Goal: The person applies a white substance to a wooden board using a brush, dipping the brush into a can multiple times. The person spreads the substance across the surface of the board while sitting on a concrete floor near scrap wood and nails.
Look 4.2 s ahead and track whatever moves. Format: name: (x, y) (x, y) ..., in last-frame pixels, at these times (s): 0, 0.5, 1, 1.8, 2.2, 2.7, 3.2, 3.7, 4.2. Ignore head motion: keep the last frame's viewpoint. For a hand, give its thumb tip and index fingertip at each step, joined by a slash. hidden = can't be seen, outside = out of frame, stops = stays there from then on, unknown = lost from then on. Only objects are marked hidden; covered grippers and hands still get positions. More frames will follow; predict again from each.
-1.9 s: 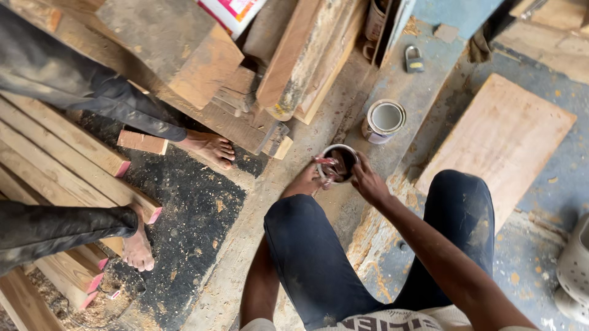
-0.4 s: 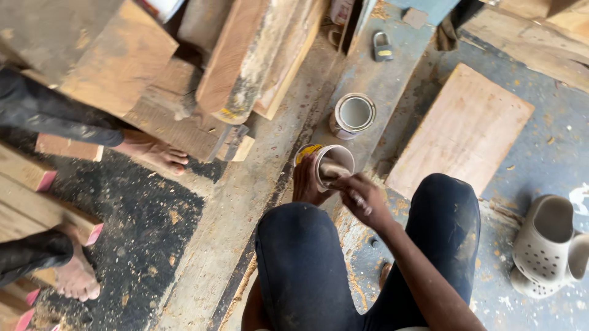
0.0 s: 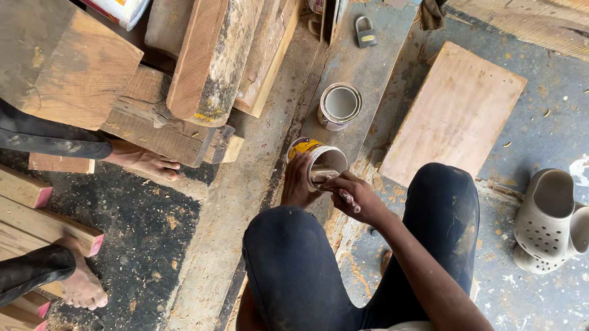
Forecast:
wide paintbrush with red handle and pale bristles: (335, 185) (357, 157) (350, 152) (326, 169) (318, 171) (342, 141) (353, 140) (368, 136) (350, 171)
brown-stained paintbrush with red handle: hidden hidden (356, 149) (329, 158) (313, 164) (287, 156) (294, 156) (291, 153) (293, 148)
white plastic tub with yellow label: (320, 164) (318, 158) (303, 157) (306, 141) stops
left hand: (328, 189)/(308, 157) (325, 185)/(306, 148) (320, 178)/(298, 144) (325, 164)/(319, 142) (321, 161)/(315, 144) (298, 154)/(288, 136) (301, 156)/(290, 141) (296, 153)/(291, 141) (296, 152)/(291, 140)
right hand: (334, 199)/(327, 186) (365, 149)/(362, 144) (374, 141)/(365, 139) (312, 174)/(317, 156) (305, 180)/(312, 155) (351, 144)/(350, 133) (362, 142)/(360, 132) (383, 132)/(380, 127) (361, 189)/(348, 186)

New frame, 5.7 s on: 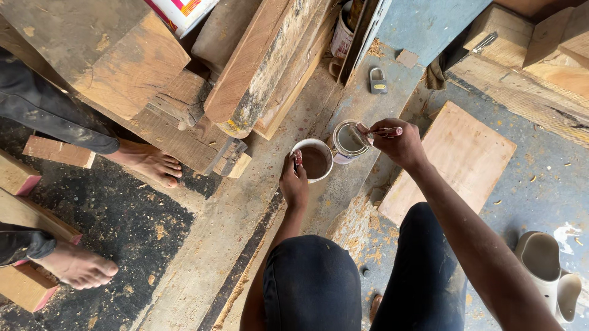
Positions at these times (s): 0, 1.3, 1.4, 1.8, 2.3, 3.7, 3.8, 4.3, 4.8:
wide paintbrush with red handle and pale bristles: (370, 134) (400, 137) (405, 138) (402, 147) (488, 194) (470, 177) (483, 156) (449, 214) (455, 184)
brown-stained paintbrush with red handle: (298, 161) (296, 162) (297, 161) (296, 164) (331, 148) stops
rectangular wooden board: (448, 171) (448, 171) (448, 171) (448, 171) (448, 171) (452, 175) (449, 175) (460, 174) (449, 171)
left hand: (299, 166)/(298, 152) (299, 164)/(296, 152) (299, 165)/(295, 154) (305, 168)/(289, 152) (349, 134)/(350, 126) (390, 196)/(382, 196) (389, 196)/(380, 196) (392, 195)/(387, 196) (383, 202)/(378, 200)
right hand: (378, 137)/(375, 130) (424, 132)/(419, 131) (428, 135)/(424, 133) (425, 147)/(420, 145) (514, 212)/(509, 209) (482, 171)/(482, 166) (497, 149)/(496, 148) (454, 224)/(453, 215) (454, 190)/(450, 179)

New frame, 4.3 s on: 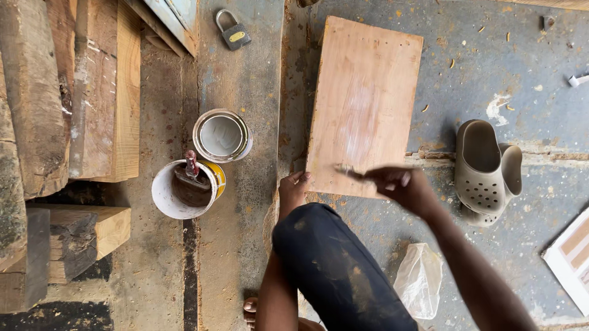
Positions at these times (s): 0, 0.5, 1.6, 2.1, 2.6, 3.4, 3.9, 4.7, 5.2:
wide paintbrush with red handle and pale bristles: (366, 177) (362, 127) (368, 122) (256, 169) (235, 128) (293, 114) (390, 110) (352, 171) (348, 26)
rectangular wooden board: (364, 109) (351, 109) (356, 139) (374, 133) (366, 130) (366, 124) (363, 123) stops
left hand: (309, 174)/(307, 174) (307, 181)/(303, 179) (313, 202)/(310, 201) (315, 188)/(308, 186) (311, 186)/(306, 185) (310, 188)/(305, 186) (308, 182)/(308, 186) (297, 185)/(308, 189) (297, 188)/(302, 183)
right hand: (376, 186)/(370, 175) (365, 133)/(354, 124) (369, 142)/(367, 138) (265, 182)/(245, 178) (231, 126)/(236, 117) (305, 99)/(303, 108) (406, 104)/(397, 106) (360, 186)/(353, 178) (351, 36)/(350, 32)

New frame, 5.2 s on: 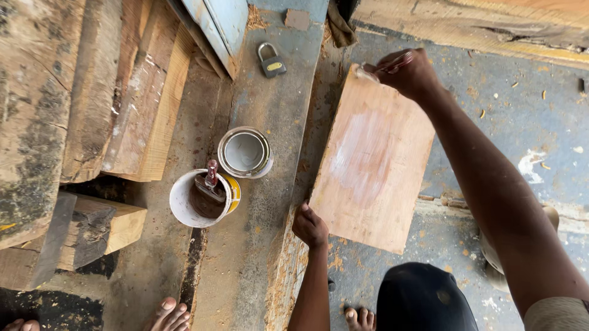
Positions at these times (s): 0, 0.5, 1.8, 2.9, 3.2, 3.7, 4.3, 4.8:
wide paintbrush with red handle and pale bristles: (379, 70) (358, 173) (348, 125) (364, 110) (365, 96) (368, 82) (374, 86) (341, 120)
right hand: (380, 79)/(379, 76) (364, 173)/(358, 169) (351, 143)/(344, 133) (375, 116)/(365, 107) (380, 98)/(371, 88) (362, 90)/(378, 87) (361, 91)/(379, 80) (342, 130)/(349, 126)

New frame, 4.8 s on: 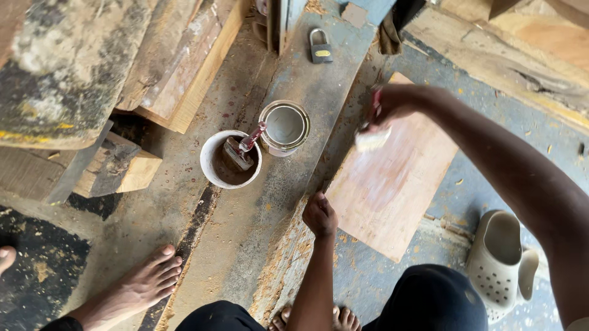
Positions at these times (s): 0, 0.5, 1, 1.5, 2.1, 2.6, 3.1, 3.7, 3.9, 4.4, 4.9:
wide paintbrush with red handle and pale bristles: (375, 124) (383, 171) (409, 118) (381, 142) (383, 132) (403, 106) (473, 200) (456, 223) (551, 330) hidden hidden
rectangular wooden board: (393, 167) (396, 171) (385, 167) (376, 169) (383, 169) (381, 174) (400, 168) (388, 168) (410, 219) (284, 232) outside
left hand: (321, 193)/(324, 194) (320, 192)/(323, 188) (317, 194)/(322, 193) (307, 196)/(321, 190) (305, 196)/(317, 192) (307, 198)/(309, 196) (333, 192)/(328, 189) (325, 178)/(336, 184) (317, 293)/(332, 272) outside unknown
right hand: (373, 133)/(380, 131) (387, 181)/(382, 171) (401, 130)/(402, 127) (386, 135)/(381, 130) (376, 146)/(376, 144) (405, 99)/(409, 95) (495, 180)/(485, 182) (473, 203)/(468, 204) (540, 262)/(530, 253) unknown

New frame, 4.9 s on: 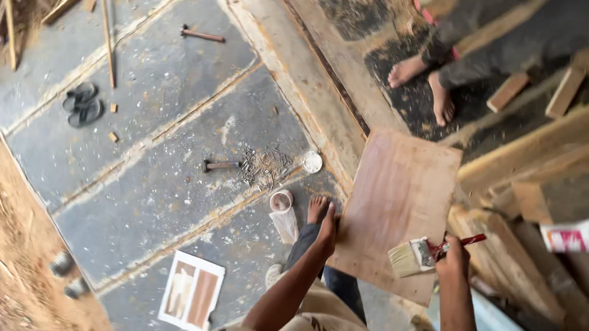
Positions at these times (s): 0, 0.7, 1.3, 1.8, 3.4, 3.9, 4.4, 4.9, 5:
wide paintbrush with red handle and pale bristles: (434, 251) (320, 189) (310, 144) (348, 203) outside (468, 324) (420, 250) (379, 189) (370, 178)
open metal paint can: outside outside outside outside (476, 330) (385, 226) (307, 198) (256, 167) (263, 160)
rectangular wooden board: (396, 214) (319, 201) (308, 145) (300, 127) stops
left hand: (334, 207)/(345, 217) (261, 232)/(279, 224) (252, 176)/(267, 170) (284, 189)/(286, 190) (451, 319)/(474, 288) (367, 223)/(365, 203) (309, 203)/(283, 186) (264, 163)/(239, 160) (263, 155)/(238, 154)
right hand: (448, 233)/(446, 231) (312, 171)/(314, 175) (307, 128)/(308, 132) (362, 207)/(358, 205) outside unknown

